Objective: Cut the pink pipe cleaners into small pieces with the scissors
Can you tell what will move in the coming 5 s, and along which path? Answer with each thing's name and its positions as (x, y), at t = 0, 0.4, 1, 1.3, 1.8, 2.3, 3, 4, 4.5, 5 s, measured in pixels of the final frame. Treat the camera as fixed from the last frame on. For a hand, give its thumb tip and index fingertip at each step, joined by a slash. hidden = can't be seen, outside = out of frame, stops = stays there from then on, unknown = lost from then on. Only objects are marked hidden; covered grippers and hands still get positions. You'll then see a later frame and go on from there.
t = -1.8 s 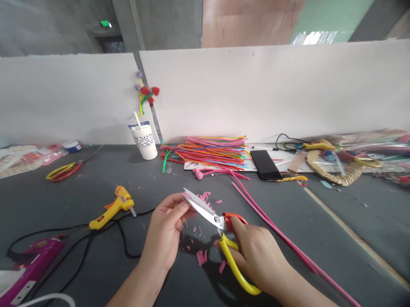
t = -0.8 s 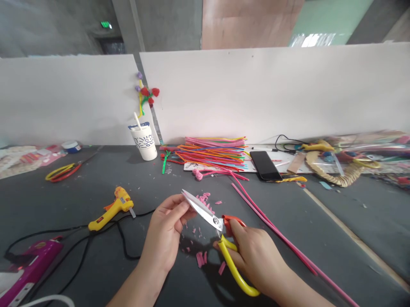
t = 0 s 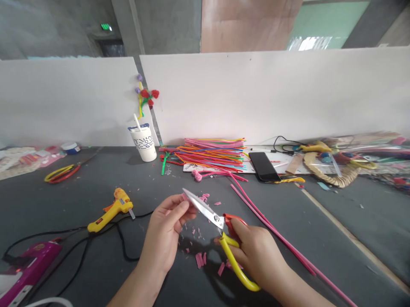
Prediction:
yellow and red handled scissors: (221, 226) (240, 217) (235, 220) (234, 220) (235, 218) (228, 224) (229, 224) (230, 223) (232, 223) (228, 227)
short pink pipe cleaner piece: (186, 197) (223, 229) (226, 240) (226, 237) (224, 232) (206, 218) (206, 216) (208, 216) (208, 216) (188, 200)
left hand: (189, 202)/(190, 200) (226, 234)/(226, 239) (232, 240)/(228, 243) (232, 240)/(228, 235) (226, 235)/(224, 239) (205, 216)/(206, 217) (207, 216)/(207, 218) (208, 221)/(208, 220) (210, 217)/(209, 220) (190, 202)/(191, 202)
right hand: (220, 237)/(234, 242) (226, 225)/(227, 231) (229, 235)/(233, 239) (229, 233)/(234, 238) (226, 228)/(232, 235) (225, 240)/(227, 225) (224, 237)/(227, 226) (224, 236)/(228, 229) (226, 235)/(229, 228) (228, 240)/(229, 231)

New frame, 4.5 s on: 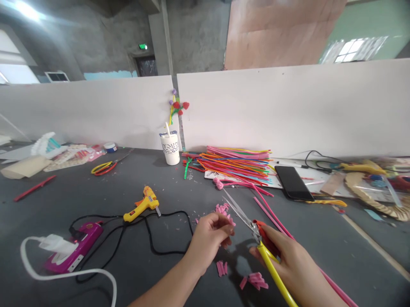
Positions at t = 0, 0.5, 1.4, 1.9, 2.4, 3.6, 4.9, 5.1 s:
yellow and red handled scissors: (258, 236) (253, 240) (248, 241) (248, 240) (248, 240) (267, 232) (247, 241) (247, 241)
short pink pipe cleaner piece: (233, 224) (216, 206) (213, 208) (212, 207) (212, 206) (258, 251) (213, 207) (214, 205)
left hand: (235, 226)/(234, 229) (218, 207)/(218, 208) (215, 209)/(220, 210) (216, 209)/(220, 209) (216, 209)/(218, 208) (264, 254)/(265, 266) (214, 207)/(216, 206) (216, 209)/(220, 210)
right hand: (251, 247)/(253, 242) (253, 253)/(254, 244) (247, 254)/(260, 255) (246, 252)/(260, 252) (249, 251)/(262, 253) (260, 251)/(263, 253) (245, 257)/(253, 250) (248, 255)/(254, 250)

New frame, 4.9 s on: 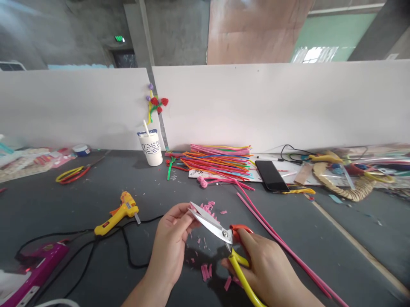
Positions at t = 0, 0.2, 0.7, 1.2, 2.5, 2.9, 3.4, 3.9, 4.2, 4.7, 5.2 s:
yellow and red handled scissors: (229, 240) (230, 240) (232, 240) (231, 241) (252, 228) (249, 231) (232, 238) (231, 241) stops
short pink pipe cleaner piece: (193, 211) (194, 208) (194, 209) (194, 209) (237, 250) (238, 250) (203, 215) (196, 209) stops
left hand: (194, 210)/(196, 209) (196, 212)/(200, 213) (197, 212)/(200, 213) (198, 212)/(201, 212) (241, 254)/(243, 264) (245, 252)/(243, 257) (207, 217)/(208, 219) (198, 213)/(201, 211) stops
right hand: (228, 257)/(236, 248) (231, 254)/(237, 248) (231, 255)/(239, 251) (227, 256)/(238, 251) (239, 245)/(240, 251) (240, 250)/(244, 251) (230, 255)/(241, 248) (229, 255)/(238, 249) (229, 253)/(240, 252) (225, 254)/(241, 251) (228, 253)/(243, 257)

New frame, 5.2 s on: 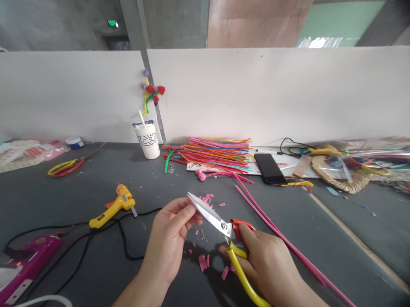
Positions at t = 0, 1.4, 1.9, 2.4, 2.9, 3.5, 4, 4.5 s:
yellow and red handled scissors: (229, 234) (241, 230) (231, 231) (229, 233) (229, 233) (235, 234) (252, 228) (249, 216)
short pink pipe cleaner piece: (192, 200) (219, 224) (191, 199) (191, 201) (191, 201) (192, 200) (224, 233) (233, 247)
left hand: (195, 205)/(199, 203) (220, 223)/(219, 224) (194, 204)/(197, 204) (195, 206)/(198, 205) (195, 205)/(198, 204) (195, 204)/(198, 204) (227, 237)/(226, 242) (239, 254)/(236, 260)
right hand: (226, 244)/(241, 248) (233, 245)/(248, 248) (226, 246)/(236, 233) (225, 244)/(232, 232) (226, 244)/(239, 244) (226, 244)/(245, 249) (234, 241)/(234, 241) unknown

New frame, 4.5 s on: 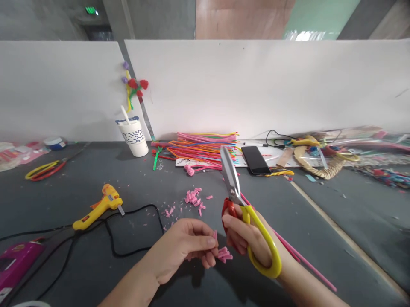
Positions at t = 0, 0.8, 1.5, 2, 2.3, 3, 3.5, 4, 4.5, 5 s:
yellow and red handled scissors: (232, 206) (229, 193) (228, 201) (224, 204) (214, 227) (219, 222) (222, 230) (226, 223) stops
short pink pipe cleaner piece: (195, 252) (195, 252) (195, 250) (202, 242) (206, 236) (210, 238) (211, 249) (212, 250) (213, 249) (211, 239)
left hand: (220, 242)/(217, 248) (190, 215)/(190, 221) (196, 250)/(198, 252) (197, 244)/(199, 249) (205, 241)/(208, 240) (209, 237)/(208, 244) (210, 250)/(207, 255) (211, 251)/(206, 256) (214, 251)/(206, 255) (213, 239)/(209, 247)

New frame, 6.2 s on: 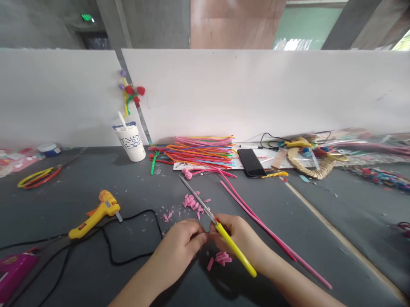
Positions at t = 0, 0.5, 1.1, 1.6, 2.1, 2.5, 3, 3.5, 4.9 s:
yellow and red handled scissors: (216, 223) (219, 216) (228, 194) (229, 199) (219, 216) (219, 221) (223, 217) (221, 217) (199, 255)
short pink pipe cleaner piece: (210, 264) (210, 264) (210, 264) (210, 263) (207, 233) (212, 237) (213, 239) (212, 237) hidden
left hand: (206, 234)/(206, 248) (204, 236)/(204, 249) (191, 222)/(195, 223) (204, 264)/(209, 267) (207, 233)/(206, 236) (211, 240)/(212, 239) (215, 241)/(212, 245) (213, 241)/(214, 244) (206, 230)/(203, 230)
right hand: (216, 239)/(217, 239) (214, 238)/(215, 236) (217, 207)/(224, 212) (218, 211)/(230, 222) (207, 231)/(212, 234) (213, 235)/(220, 238) (212, 233)/(217, 236) (212, 231)/(219, 235) (215, 261)/(216, 262)

